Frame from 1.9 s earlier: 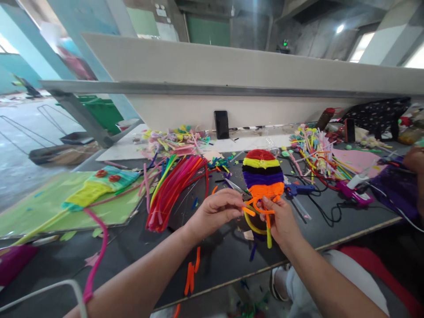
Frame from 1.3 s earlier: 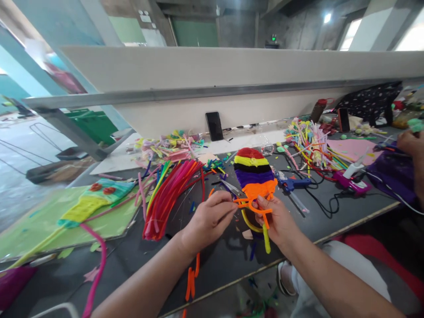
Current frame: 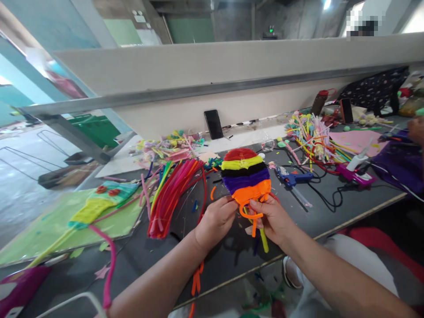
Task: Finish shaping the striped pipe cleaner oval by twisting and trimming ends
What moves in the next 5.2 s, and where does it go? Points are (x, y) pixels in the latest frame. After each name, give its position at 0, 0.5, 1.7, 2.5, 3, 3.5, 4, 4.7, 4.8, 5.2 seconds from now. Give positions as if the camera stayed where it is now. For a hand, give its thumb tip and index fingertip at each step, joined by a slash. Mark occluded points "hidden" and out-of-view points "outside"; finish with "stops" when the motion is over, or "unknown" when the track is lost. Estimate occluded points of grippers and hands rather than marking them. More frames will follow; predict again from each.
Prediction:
striped pipe cleaner oval with yellow stem: (246, 178) (243, 178) (248, 176) (250, 175) (246, 177) (244, 181) (253, 174) (246, 230) (252, 237) (250, 200)
left hand: (233, 208)/(239, 213) (239, 207)/(247, 206) (245, 210)/(246, 192) (237, 204)/(229, 188) (231, 204)/(232, 205) (223, 203)/(222, 203) (235, 195)/(239, 202) (225, 221)/(233, 219) (228, 213)/(234, 215) (220, 191)/(228, 187)
right hand: (251, 201)/(251, 203) (252, 200)/(249, 204) (249, 200)/(248, 206) (249, 200)/(249, 202) (246, 202)/(247, 207) (247, 203)/(251, 202) (254, 200)/(252, 201) (263, 200)/(255, 186) (259, 209)/(254, 196) (268, 191)/(270, 185)

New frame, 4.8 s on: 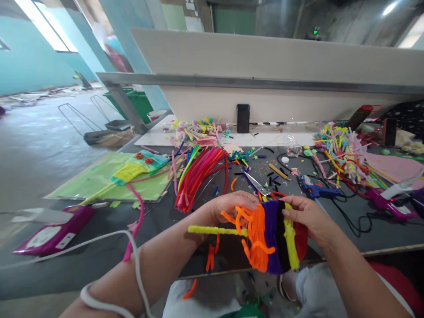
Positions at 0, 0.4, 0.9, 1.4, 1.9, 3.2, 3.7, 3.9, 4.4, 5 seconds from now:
striped pipe cleaner oval with yellow stem: (275, 236) (278, 200) (271, 218) (269, 225) (268, 226) (266, 234) stops
left hand: (256, 206)/(260, 210) (250, 184)/(258, 182) (263, 197)/(265, 193) (265, 199)/(266, 197) (266, 200)/(266, 197) (269, 209)/(269, 204) (269, 208)/(270, 203) (269, 207)/(270, 202) (270, 209)/(271, 204) (274, 208)/(275, 204)
right hand: (285, 211)/(279, 197) (296, 196)/(299, 191) (287, 208)/(279, 194) (280, 206)/(276, 200) (278, 207)/(276, 198) (275, 206)/(274, 207) (271, 209)/(271, 205) (274, 207)/(271, 208) (280, 205)/(277, 206) (278, 206)/(277, 209)

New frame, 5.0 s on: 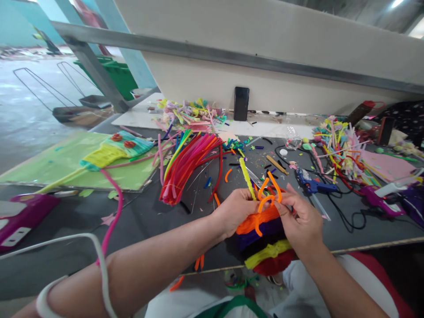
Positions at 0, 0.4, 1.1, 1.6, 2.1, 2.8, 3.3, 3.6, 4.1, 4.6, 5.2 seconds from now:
striped pipe cleaner oval with yellow stem: (264, 235) (265, 235) (266, 239) (262, 240) (261, 241) (263, 242) (264, 244) (264, 245) (268, 249) (278, 240) (289, 199)
left hand: (275, 205)/(275, 201) (277, 209)/(276, 203) (277, 211)/(275, 207) (275, 209)/(272, 203) (273, 210)/(273, 203) (271, 209)/(270, 204) (272, 207)/(270, 202) (271, 203)/(268, 198) (270, 202)/(267, 192) (259, 186)/(259, 188) (239, 168)/(246, 167)
right hand: (278, 202)/(277, 205) (276, 200)/(279, 202) (275, 198)/(283, 190) (274, 203)/(275, 205) (275, 210)/(268, 208) (272, 207)/(268, 208) (271, 208)/(266, 209) (270, 210)/(267, 211) (274, 213)/(273, 215) (283, 208)/(279, 206) (305, 192)/(300, 180)

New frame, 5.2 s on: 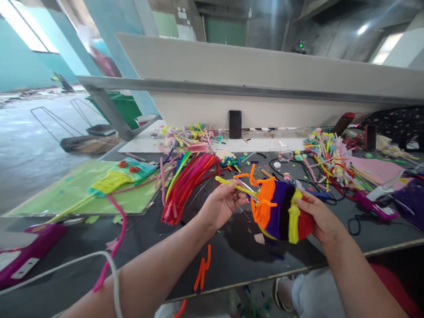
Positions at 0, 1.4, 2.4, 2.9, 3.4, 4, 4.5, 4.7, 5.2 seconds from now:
striped pipe cleaner oval with yellow stem: (281, 210) (277, 180) (271, 185) (271, 185) (269, 186) (271, 185) (268, 184) (270, 184) (267, 186)
left hand: (234, 184)/(240, 183) (270, 225)/(268, 225) (261, 207)/(263, 205) (260, 209)/(259, 209) (264, 216)/(266, 211) (264, 211)/(267, 211) (267, 215)/(267, 212) (262, 210)/(264, 208) (262, 213)/(263, 206)
right hand: (295, 202)/(291, 191) (281, 205)/(280, 208) (270, 213)/(268, 216) (271, 211)/(268, 212) (269, 213)/(267, 212) (271, 212)/(269, 211) (270, 212)/(268, 213) (273, 211)/(271, 210) (271, 214)/(268, 209)

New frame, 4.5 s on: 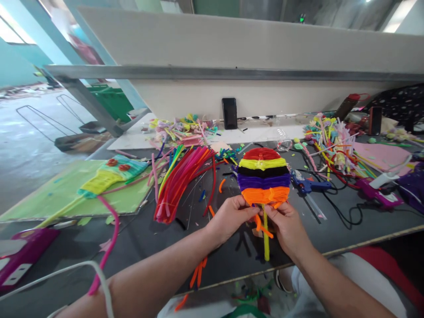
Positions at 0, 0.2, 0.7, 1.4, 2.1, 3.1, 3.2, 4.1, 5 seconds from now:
striped pipe cleaner oval with yellow stem: (264, 178) (266, 177) (263, 179) (260, 175) (266, 174) (262, 177) (261, 176) (257, 181) (256, 182)
left hand: (263, 210)/(263, 206) (257, 206)/(260, 203) (257, 209)/(259, 201) (255, 205)/(256, 201) (255, 203)/(258, 194) (248, 196)/(251, 194) (251, 200)/(256, 197) (253, 205)/(255, 202) (251, 205)/(254, 202)
right hand: (266, 207)/(265, 207) (269, 205)/(268, 204) (267, 209)/(264, 204) (267, 210)/(264, 206) (271, 209)/(269, 196) (263, 210)/(262, 215) (263, 211)/(262, 214) (284, 206)/(278, 194) (286, 204)/(282, 187)

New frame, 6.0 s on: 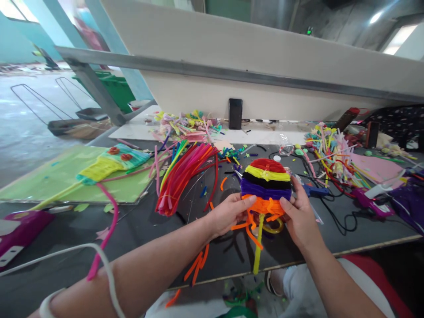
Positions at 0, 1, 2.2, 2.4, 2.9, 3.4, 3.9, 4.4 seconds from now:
striped pipe cleaner oval with yellow stem: (266, 187) (274, 186) (261, 188) (256, 186) stops
left hand: (256, 199)/(263, 203) (262, 212)/(263, 211) (261, 207)/(262, 204) (258, 202)/(259, 203) (261, 203)/(260, 206) (259, 204)/(257, 210) (262, 210)/(261, 205) (261, 204)/(262, 201)
right hand: (283, 198)/(292, 178) (290, 195)/(299, 177) (296, 189)/(299, 176) (290, 202)/(285, 191) (258, 226)/(256, 217) (267, 207)/(270, 213) (268, 207)/(271, 215) (271, 206)/(269, 207)

